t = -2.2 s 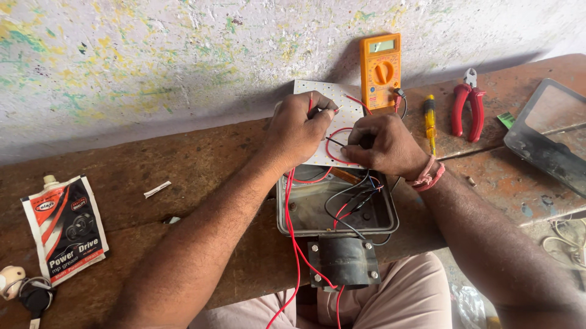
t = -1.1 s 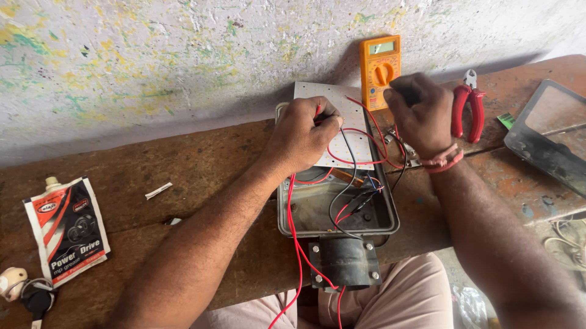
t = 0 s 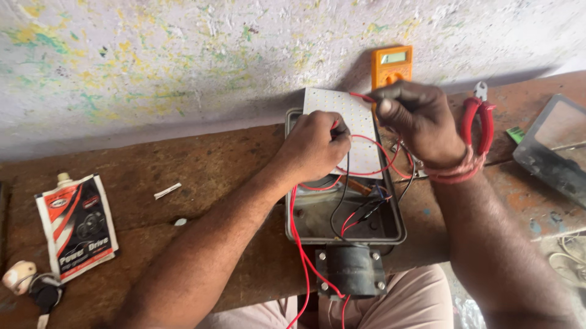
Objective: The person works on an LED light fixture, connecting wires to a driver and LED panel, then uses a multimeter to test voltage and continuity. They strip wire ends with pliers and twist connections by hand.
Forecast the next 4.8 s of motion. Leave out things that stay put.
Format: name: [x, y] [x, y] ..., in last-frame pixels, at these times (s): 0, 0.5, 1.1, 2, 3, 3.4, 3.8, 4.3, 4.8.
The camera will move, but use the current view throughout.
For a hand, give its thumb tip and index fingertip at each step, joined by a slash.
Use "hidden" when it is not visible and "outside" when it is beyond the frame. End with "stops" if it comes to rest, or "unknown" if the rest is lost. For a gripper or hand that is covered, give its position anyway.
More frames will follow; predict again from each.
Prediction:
left hand: [346, 136]/[340, 139] [352, 143]/[345, 145] [354, 147]/[349, 141] [355, 146]/[349, 146] [355, 149]/[349, 146] [349, 141]/[342, 142] [347, 129]/[343, 132] [346, 133]/[340, 137] [345, 134]/[342, 138]
right hand: [379, 108]/[372, 103] [362, 124]/[358, 119] [353, 141]/[355, 135] [355, 138]/[360, 137] [355, 137]/[361, 138] [365, 122]/[363, 117] [363, 134]/[362, 129] [357, 136]/[357, 133] [357, 139]/[358, 137]

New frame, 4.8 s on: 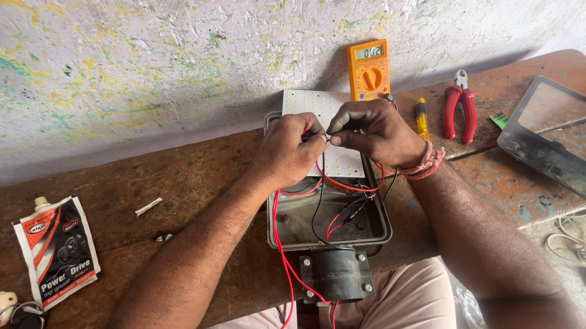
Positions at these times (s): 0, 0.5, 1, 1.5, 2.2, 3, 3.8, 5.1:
black multimeter lead: [313, 229] [313, 230] [312, 230] [309, 229] [306, 230] [308, 229] [308, 231] [415, 214]
red multimeter lead: [348, 187] [348, 188] [347, 188] [350, 184] [352, 187] [353, 185] [352, 186] [341, 176]
left hand: [321, 138]/[319, 142] [322, 139]/[318, 142] [322, 140]/[318, 143] [327, 142]/[319, 143] [332, 149]/[323, 143] [331, 151]/[326, 146] [331, 153]/[326, 147] [287, 115]/[274, 101]
right hand: [334, 142]/[335, 139] [333, 144]/[335, 140] [334, 145]/[334, 141] [341, 138]/[339, 131] [332, 139]/[335, 135] [332, 142]/[340, 141] [332, 143]/[340, 141] [389, 98]/[399, 87]

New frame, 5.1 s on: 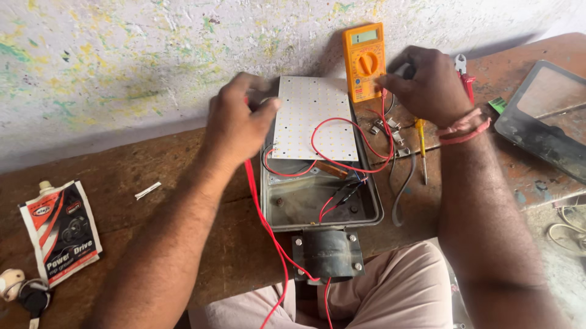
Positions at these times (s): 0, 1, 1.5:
black multimeter lead: [400, 194] [378, 246] [378, 246]
red multimeter lead: [334, 162] [332, 162] [375, 147]
left hand: [277, 100]/[263, 85] [314, 183]/[308, 141] [311, 171]/[304, 149]
right hand: [381, 82]/[391, 70] [368, 181]/[374, 168] [414, 135]/[415, 128]

